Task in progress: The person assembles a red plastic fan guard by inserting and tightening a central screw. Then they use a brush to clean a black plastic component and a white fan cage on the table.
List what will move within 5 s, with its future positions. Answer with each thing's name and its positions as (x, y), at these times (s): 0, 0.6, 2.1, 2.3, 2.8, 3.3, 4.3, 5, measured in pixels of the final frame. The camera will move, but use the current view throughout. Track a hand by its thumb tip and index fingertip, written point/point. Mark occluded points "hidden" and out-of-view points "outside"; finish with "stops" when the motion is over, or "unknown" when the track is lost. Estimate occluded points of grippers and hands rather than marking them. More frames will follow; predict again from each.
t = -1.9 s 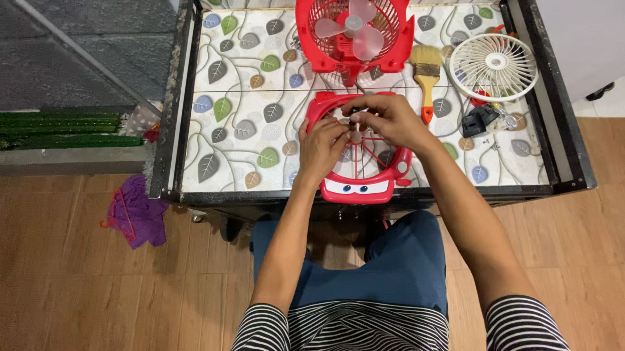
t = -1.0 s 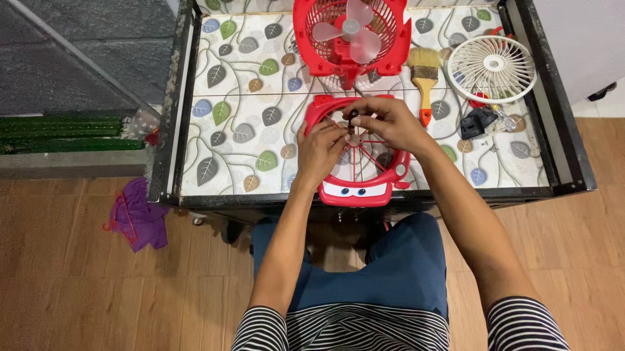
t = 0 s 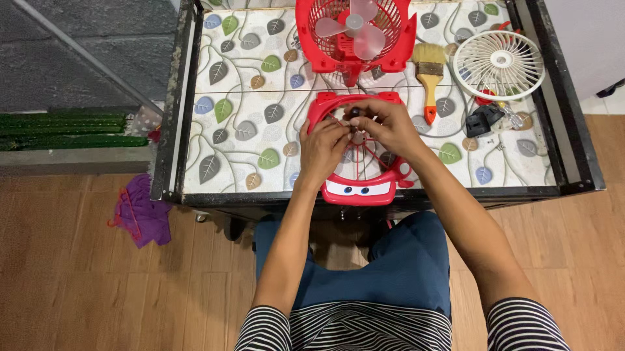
small black screwdriver: (354, 116) (355, 116) (356, 116) (355, 117) (357, 117) (356, 116) (381, 113) (374, 116)
right hand: (355, 122)/(350, 111) (344, 122)/(362, 113) (357, 123)/(352, 115) (354, 123)/(354, 114) (352, 123)/(363, 117) (345, 122)/(365, 119) (380, 115)/(376, 108) (371, 119)/(367, 111)

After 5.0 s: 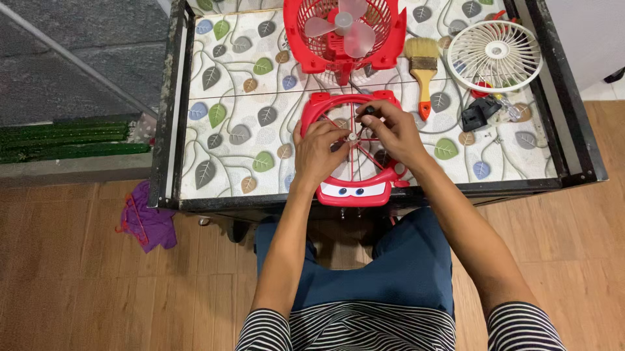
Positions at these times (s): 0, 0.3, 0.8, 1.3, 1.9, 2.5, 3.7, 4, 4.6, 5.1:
small black screwdriver: (367, 114) (364, 115) (370, 117) (364, 117) (363, 114) (373, 115) (397, 117) (418, 124) (426, 138) (426, 149)
left hand: (352, 144)/(349, 133) (352, 145)/(348, 135) (352, 144)/(347, 134) (351, 144)/(347, 134) (353, 144)/(347, 135) (350, 144)/(346, 135) (353, 142)/(347, 134) (341, 137)/(341, 127) (349, 218)/(326, 190) (348, 217)/(321, 189)
right hand: (365, 118)/(360, 110) (354, 121)/(374, 117) (355, 121)/(359, 100) (360, 122)/(361, 111) (356, 119)/(359, 111) (369, 121)/(361, 114) (386, 107)/(392, 115) (425, 116)/(415, 120) (433, 127)/(424, 133) (442, 126)/(429, 139)

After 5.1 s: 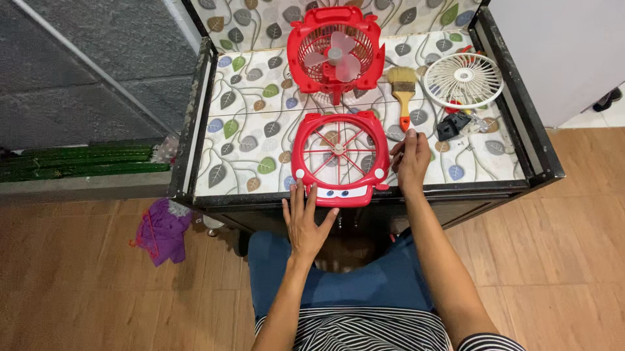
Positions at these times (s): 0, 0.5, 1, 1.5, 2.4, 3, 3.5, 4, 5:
red car-faced fan guard: (339, 154) (339, 154) (322, 149) (281, 138) (286, 142) stops
small black screwdriver: (400, 149) (400, 153) (398, 145) (382, 147) (387, 147) (387, 147) (387, 147) hidden hidden
paintbrush with orange-tipped handle: (403, 94) (403, 94) (403, 94) (403, 94) (410, 87) (541, 124) (552, 170) (421, 173) (396, 157)
black plastic foot piece: (446, 130) (446, 130) (446, 130) (446, 130) (446, 130) (443, 128) (440, 126) (368, 147) (354, 154)
left hand: (336, 209)/(313, 183) (323, 212)/(325, 209) (299, 183)/(290, 179) (244, 152)/(239, 150) (272, 147)/(259, 132) (455, 138)/(445, 117) (447, 133)/(442, 108) (374, 160)/(364, 135) (358, 166)/(348, 142)
right hand: (413, 131)/(405, 144) (413, 133)/(403, 142) (387, 140)/(391, 130) (376, 152)/(378, 139) (408, 106)/(413, 91) (519, 136)/(546, 128) (550, 170)/(563, 159) (411, 167)/(421, 147) (383, 158)/(379, 141)

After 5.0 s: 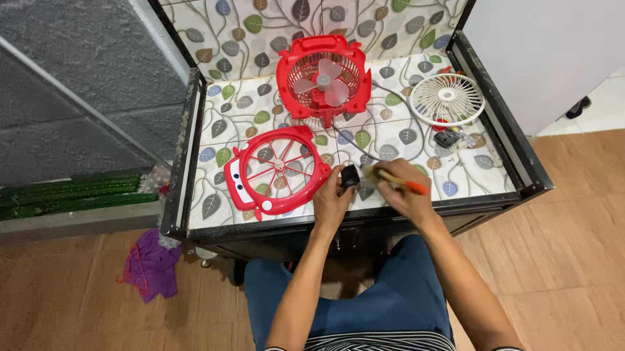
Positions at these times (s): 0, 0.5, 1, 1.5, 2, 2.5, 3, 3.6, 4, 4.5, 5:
paintbrush with orange-tipped handle: (391, 178) (381, 179) (397, 178) (385, 179) (394, 185) (387, 188) (396, 179) (393, 186) (380, 182) (375, 185) (388, 179)
black plastic foot piece: (349, 176) (349, 178) (352, 176) (348, 174) (346, 172) (347, 172) (348, 176) (345, 175) (342, 169) stops
left hand: (354, 188)/(342, 166) (356, 189)/(345, 165) (355, 187)/(346, 164) (353, 186)/(344, 163) (353, 190)/(337, 166) (351, 186)/(338, 166) (353, 186)/(340, 166) (348, 179)/(345, 169) (335, 175)/(344, 177) (333, 175)/(337, 171) (330, 175)/(340, 175)
right hand: (378, 180)/(374, 165) (377, 179)/(371, 163) (382, 174)/(381, 161) (379, 177)/(377, 166) (382, 176)/(383, 170) (378, 179)/(388, 170) (382, 171)/(387, 161) (382, 176)/(390, 168) (363, 179)/(374, 158) (358, 181)/(354, 168) (368, 174)/(370, 159)

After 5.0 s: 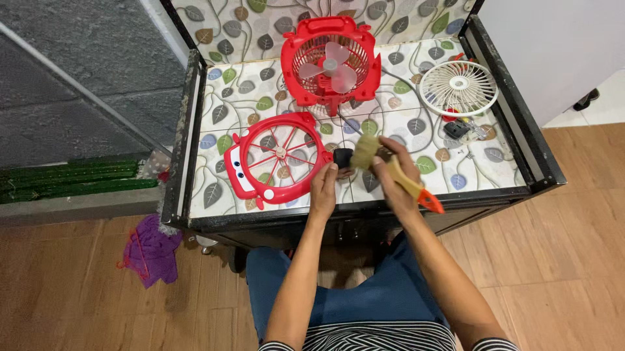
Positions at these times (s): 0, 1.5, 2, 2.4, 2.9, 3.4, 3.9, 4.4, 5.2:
paintbrush with orange-tipped handle: (394, 171) (428, 163) (398, 152) (394, 150) (405, 148) stops
black plastic foot piece: (343, 158) (356, 173) (355, 174) (356, 175) (350, 173) (354, 153) (335, 135) stops
left hand: (333, 166)/(343, 166) (350, 170)/(351, 176) (343, 166)/(348, 179) (345, 169)/(349, 177) (340, 167)/(340, 170) (327, 190)/(313, 181) stops
right hand: (373, 166)/(375, 149) (415, 152)/(416, 137) (381, 161)/(401, 143) (379, 167)/(399, 142) (355, 188)/(354, 160) (354, 166)/(361, 142) (335, 146)/(336, 128) (334, 142)/(333, 131) (337, 153)/(331, 133)

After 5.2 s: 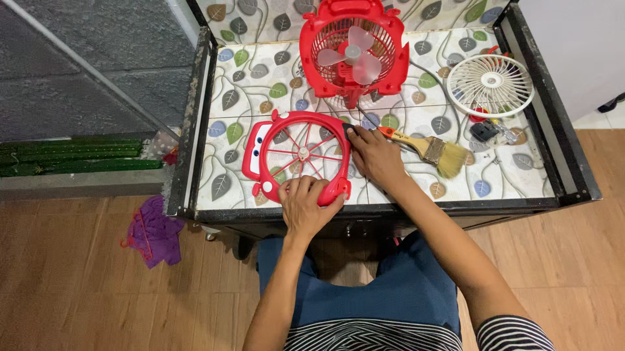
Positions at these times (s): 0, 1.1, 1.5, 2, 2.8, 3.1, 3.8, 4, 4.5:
paintbrush with orange-tipped handle: (428, 147) (428, 147) (428, 147) (422, 148) (422, 171) (427, 179) (419, 187) (408, 179) (428, 182)
black plastic foot piece: (483, 131) (483, 133) (391, 179) (380, 170) (371, 167) (372, 165) (377, 164) (373, 164) (378, 165)
left hand: (343, 196)/(326, 184) (347, 205)/(334, 182) (374, 178)/(389, 169) (365, 163)/(383, 156) stops
right hand: (354, 151)/(349, 129) (483, 145)/(490, 144) (407, 195)/(403, 183) (412, 172)/(413, 163) (417, 179)/(428, 163) (424, 182)/(426, 171) (414, 181)/(415, 173) (415, 182)/(416, 170) (425, 173)/(421, 167)

